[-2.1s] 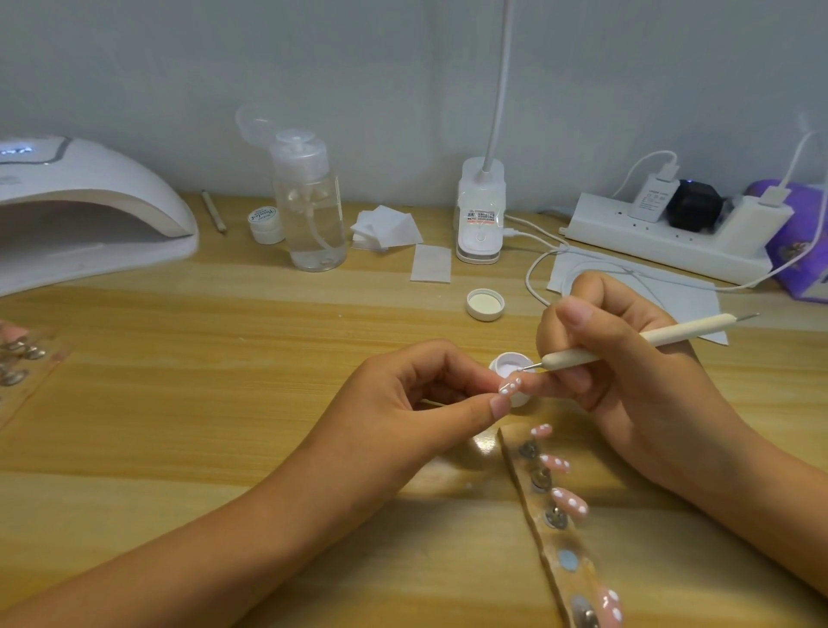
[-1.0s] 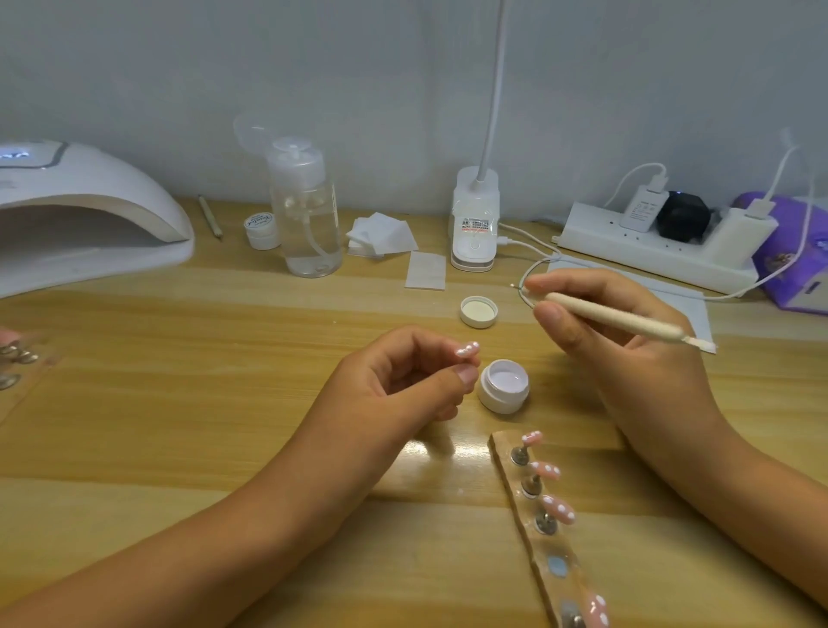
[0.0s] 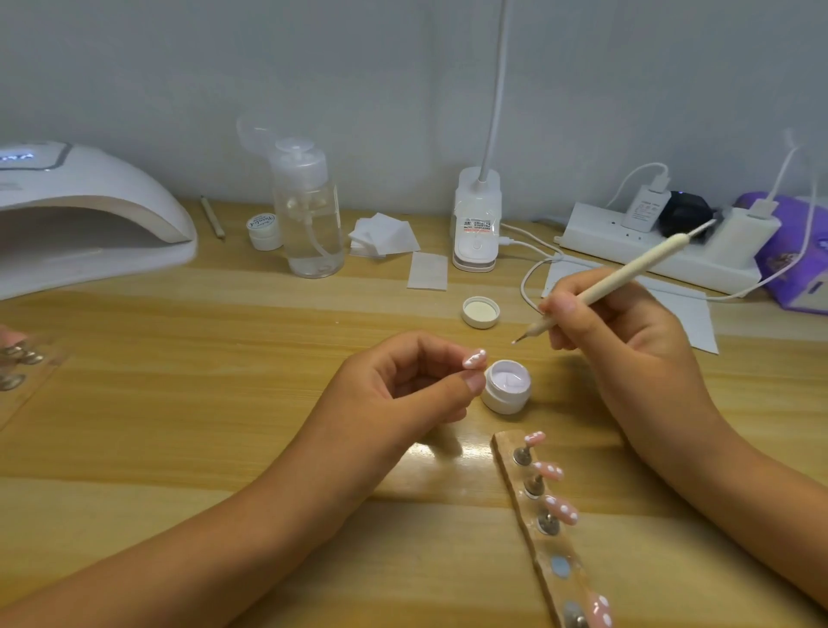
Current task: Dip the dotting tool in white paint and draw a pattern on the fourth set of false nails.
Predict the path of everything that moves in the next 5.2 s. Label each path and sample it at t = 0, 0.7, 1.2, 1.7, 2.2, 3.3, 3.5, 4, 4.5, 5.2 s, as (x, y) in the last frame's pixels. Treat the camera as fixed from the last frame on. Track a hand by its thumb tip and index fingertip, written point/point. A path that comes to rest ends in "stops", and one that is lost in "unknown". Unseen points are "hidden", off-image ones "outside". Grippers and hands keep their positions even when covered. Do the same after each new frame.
cream dotting tool: (612, 282) (639, 354) (630, 361) (627, 363) (627, 362) (630, 359) (632, 357) (627, 366) (625, 366) (624, 376)
pink dotted false nail on metal stand: (475, 360) (499, 385) (499, 385) (497, 386) (498, 386) (498, 385) (500, 387) (500, 391) stops
left hand: (487, 384)/(496, 365) (508, 403)/(508, 398) (506, 406)/(505, 400) (515, 406)/(505, 401) (504, 407)/(503, 400) stops
right hand: (554, 302)/(545, 303) (545, 332)/(588, 358) (538, 344)/(577, 366) (539, 345)/(574, 365) (535, 349)/(573, 364) (542, 341)/(579, 360) (544, 338)/(581, 356) (546, 346)/(575, 366) (541, 350)/(572, 367) (543, 357)/(573, 374)

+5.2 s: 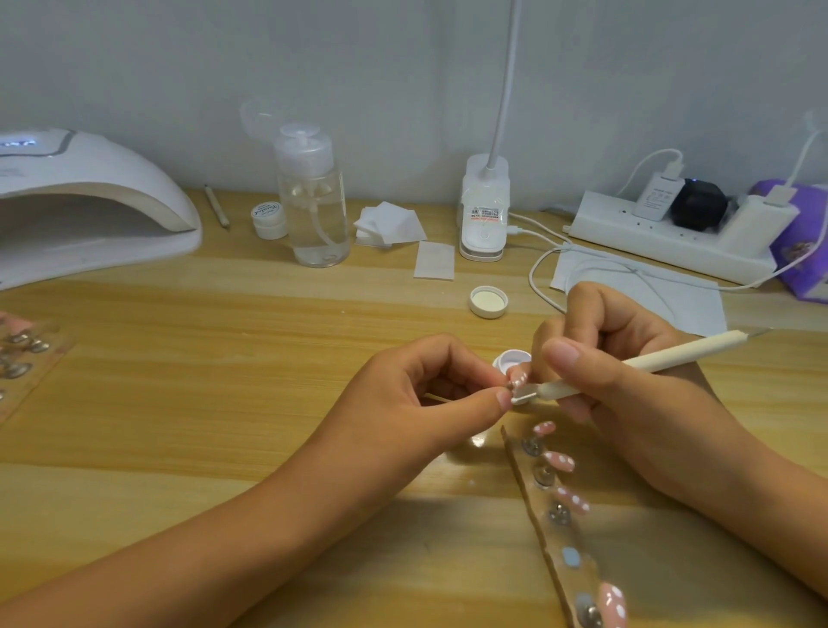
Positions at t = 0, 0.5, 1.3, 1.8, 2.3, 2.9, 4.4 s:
cream dotting tool: (642, 364) (665, 310) (662, 312) (634, 318) (600, 305) (583, 308) (640, 328)
pink dotted false nail on metal stand: (516, 383) (496, 355) (590, 548) stops
large pink dotted false nail on metal stand: (608, 606) (608, 606) (608, 606) (608, 606) (620, 611) (498, 340) (525, 381)
left hand: (516, 400)/(517, 395) (528, 402)/(509, 374) (591, 545)/(567, 537) (600, 600)/(600, 582) (575, 529)/(607, 579) (503, 369)/(531, 357) (518, 402)/(539, 389)
right hand: (558, 344)/(587, 362) (593, 265)/(623, 309) (582, 268)/(613, 305) (560, 296)/(562, 290) (538, 321)/(522, 328) (535, 325)/(519, 341) (560, 310)/(610, 338)

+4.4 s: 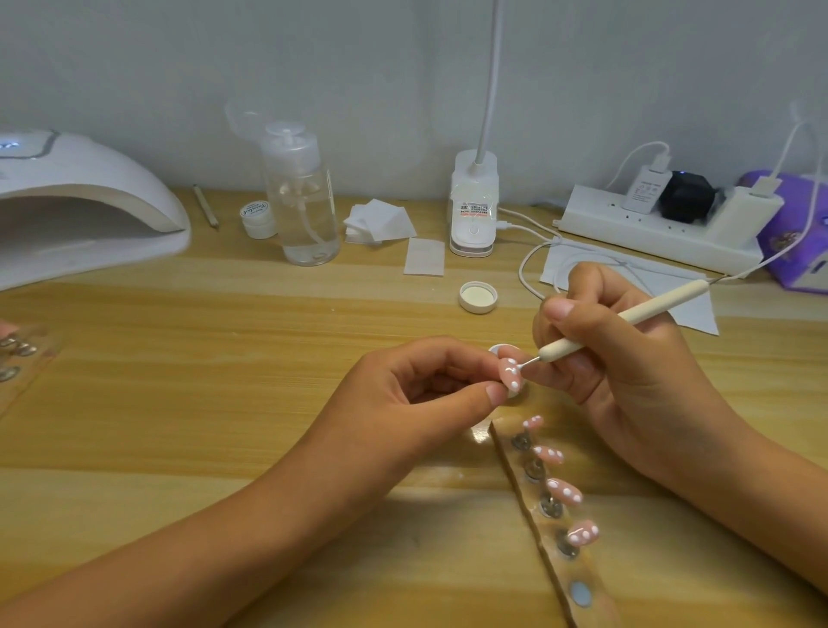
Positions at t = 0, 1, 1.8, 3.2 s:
cream dotting tool: (622, 320) (626, 316) (622, 324) (653, 290)
large pink dotted false nail on metal stand: (510, 375) (513, 373) (514, 376) outside
left hand: (504, 395)/(523, 382) (512, 398)/(526, 390) (506, 396)/(522, 386) (657, 618)/(601, 606)
right hand: (544, 304)/(593, 331) (548, 293)/(596, 322) (541, 317)/(590, 339) (586, 249)/(616, 287)

